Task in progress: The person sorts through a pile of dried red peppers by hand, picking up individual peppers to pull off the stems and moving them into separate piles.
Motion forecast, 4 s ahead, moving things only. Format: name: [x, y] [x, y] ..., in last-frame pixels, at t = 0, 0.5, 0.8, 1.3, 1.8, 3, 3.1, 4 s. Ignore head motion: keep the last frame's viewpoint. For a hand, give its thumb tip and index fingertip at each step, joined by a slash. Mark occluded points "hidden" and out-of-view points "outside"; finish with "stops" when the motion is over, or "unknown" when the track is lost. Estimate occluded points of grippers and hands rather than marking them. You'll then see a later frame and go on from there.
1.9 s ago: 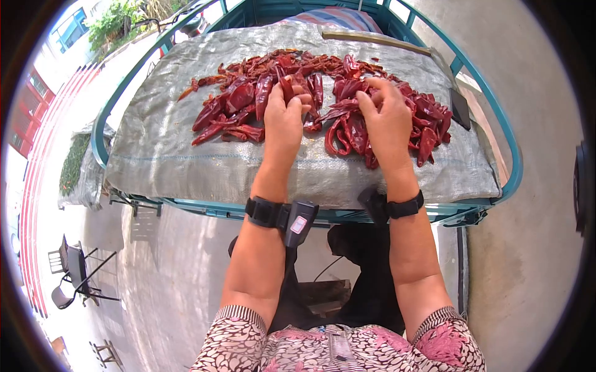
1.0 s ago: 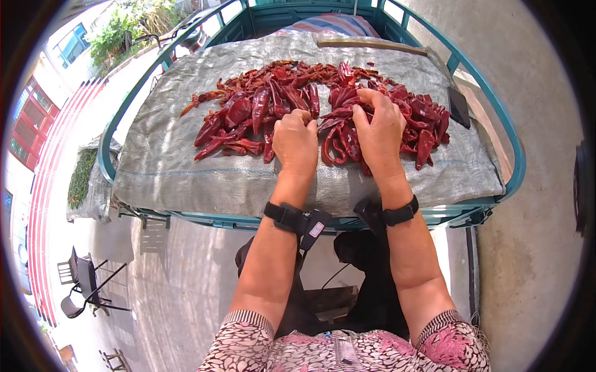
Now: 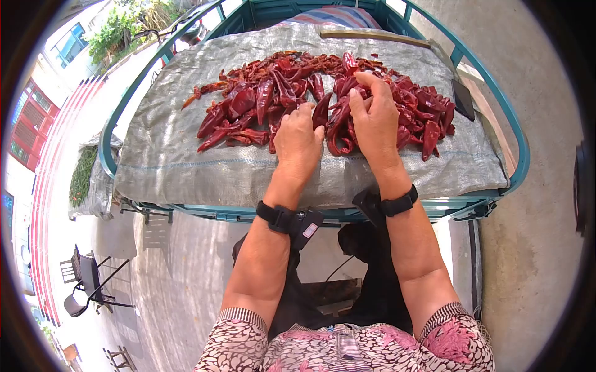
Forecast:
pointed dark red pepper: [321, 110] [325, 109] [348, 92] hidden hidden hidden hidden hidden
large dried red pepper: hidden hidden hidden [325, 97] [374, 72] hidden hidden hidden
left hand: [316, 125]/[309, 108] [319, 106]/[321, 105] [299, 107]/[291, 97] [306, 104]/[304, 94] [295, 124]/[289, 112] [296, 113]/[290, 105] [296, 110]/[292, 98] [282, 133]/[268, 118]
right hand: [354, 90]/[359, 76] [332, 103]/[332, 97] [360, 94]/[363, 80] [344, 102]/[334, 72] [369, 84]/[381, 73] [367, 88]/[379, 69] [364, 87]/[373, 70] [349, 90]/[351, 77]

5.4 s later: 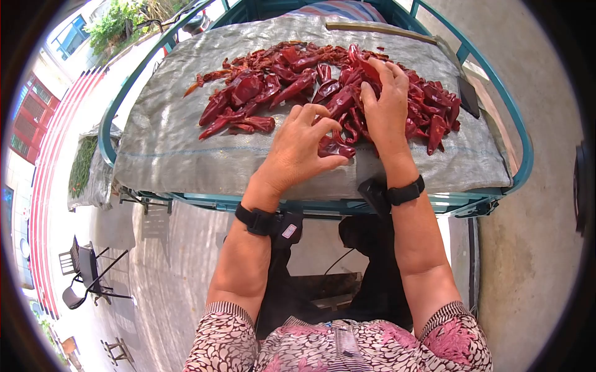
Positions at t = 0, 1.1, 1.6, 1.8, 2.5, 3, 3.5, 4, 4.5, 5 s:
left hand: [342, 159]/[337, 131] [323, 95]/[326, 85] [319, 102]/[305, 98] [319, 103]/[307, 102] [290, 102]/[289, 98] [278, 107]/[281, 96] [281, 91]/[273, 80] [272, 97]/[272, 93] [276, 99]/[274, 94] [277, 101]/[276, 97]
right hand: [365, 82]/[372, 61] [352, 82]/[356, 74] [369, 77]/[371, 62] [368, 81]/[366, 70] [350, 75]/[354, 66] [313, 82]/[311, 75] [302, 94]/[301, 86] [308, 81]/[310, 71] [329, 51]/[334, 51] [304, 66]/[297, 62]

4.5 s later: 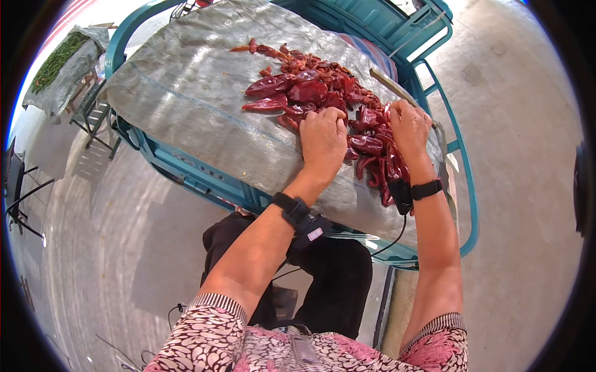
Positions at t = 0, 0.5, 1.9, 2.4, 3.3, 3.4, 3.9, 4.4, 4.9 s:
bunch of dried red peppers: hidden hidden hidden [362, 111] [405, 134] [407, 140] [391, 132] hidden hidden
flat bright red pepper: hidden hidden hidden hidden hidden hidden [395, 156] [411, 149] [417, 146]
left hand: [341, 121]/[341, 115] [339, 122]/[341, 118] [339, 124]/[341, 117] [371, 117]/[354, 90] [385, 138]/[393, 115] [387, 143]/[397, 120] [376, 138]/[371, 134] [393, 143]/[387, 132] [345, 124]/[349, 116]
right hand: [392, 109]/[393, 110] [356, 101]/[350, 93] [352, 92]/[339, 79] [369, 118]/[370, 97] [423, 154]/[432, 140] [418, 155]/[428, 141] [407, 149]/[410, 144] [415, 150]/[420, 142] [421, 149]/[426, 142]

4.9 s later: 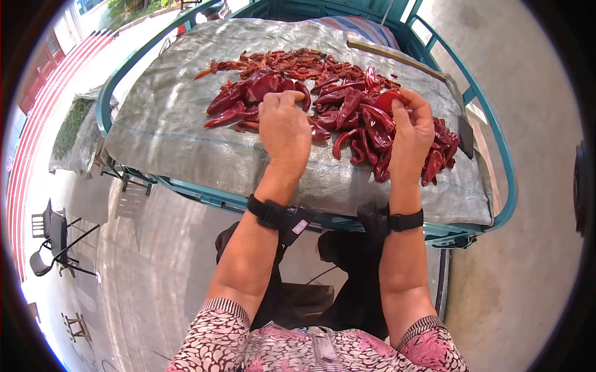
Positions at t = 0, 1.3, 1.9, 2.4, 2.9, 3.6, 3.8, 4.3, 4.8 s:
left hand: [298, 106]/[298, 97] [333, 115]/[332, 105] [320, 100]/[310, 100] [293, 115]/[296, 101] [269, 123]/[277, 106] [263, 117]/[256, 111] [264, 113]/[259, 109] [273, 110]/[269, 102] [279, 116]/[270, 106]
right hand: [395, 102]/[400, 92] [356, 105]/[361, 91] [369, 105]/[374, 91] [352, 95]/[358, 89] [337, 94]/[345, 83] [331, 102]/[341, 84] [328, 103]/[334, 89] [322, 102]/[325, 91] [333, 90]/[345, 78]

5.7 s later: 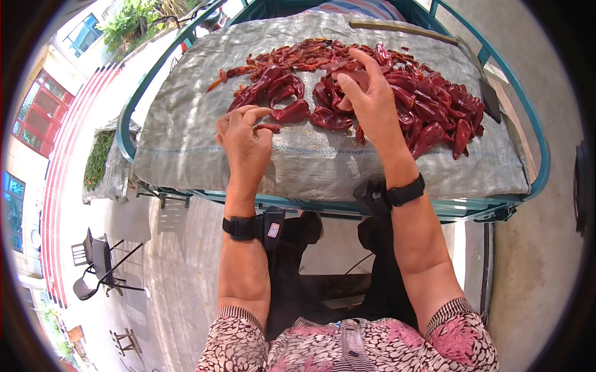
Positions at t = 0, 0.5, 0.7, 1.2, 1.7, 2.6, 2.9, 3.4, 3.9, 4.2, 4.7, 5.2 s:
long slender dried red pepper: [241, 122] [241, 122] [241, 122] [241, 122] [241, 122] hidden hidden [287, 100] [294, 85] hidden hidden hidden
tapered dark red pepper: [242, 100] [242, 100] [242, 100] [242, 100] [242, 100] [242, 100] [242, 100] [242, 100] [242, 100] [242, 95] [269, 95] [307, 61]
left hand: [258, 132]/[266, 112] [290, 121]/[287, 114] [308, 116]/[304, 108] [304, 118]/[305, 104] [294, 125]/[295, 108] [264, 119]/[262, 106] [256, 126]/[245, 113] [296, 109]/[296, 102] [266, 107]/[258, 99] [251, 112]/[238, 103] [257, 111]/[258, 100] [262, 115]/[256, 106]
right hand: [341, 77]/[347, 58] [321, 92]/[322, 88] [307, 105]/[307, 101] [312, 100]/[314, 96] [314, 94]/[315, 86] [323, 77]/[332, 61] [323, 80]/[324, 67] [306, 97]/[310, 88] [310, 94]/[314, 89] [324, 70]/[327, 59] [304, 91]/[305, 86] [310, 78]/[317, 61]

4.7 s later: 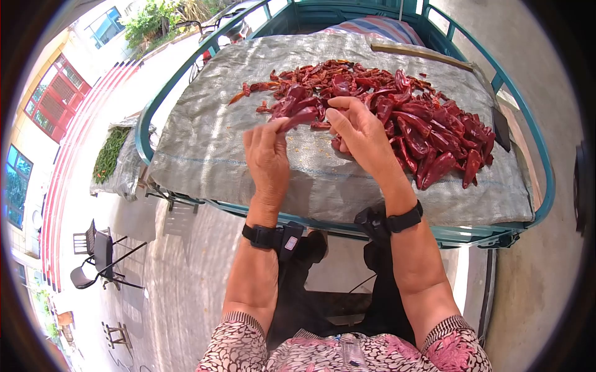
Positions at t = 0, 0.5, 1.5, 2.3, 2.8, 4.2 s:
tapered dark red pepper: [297, 118] [337, 89] hidden hidden hidden hidden
small dried red pepper: hidden [277, 116] [321, 132] hidden hidden hidden
left hand: [282, 131]/[284, 120] [285, 134]/[280, 125] [312, 148]/[312, 145] [300, 124]/[300, 114] [325, 137]/[322, 131] [307, 108]/[308, 101]
right hand: [329, 116]/[329, 111] [337, 105]/[343, 87] [331, 124]/[335, 120] [348, 109]/[351, 96] [340, 113]/[341, 114] [358, 111]/[359, 98]

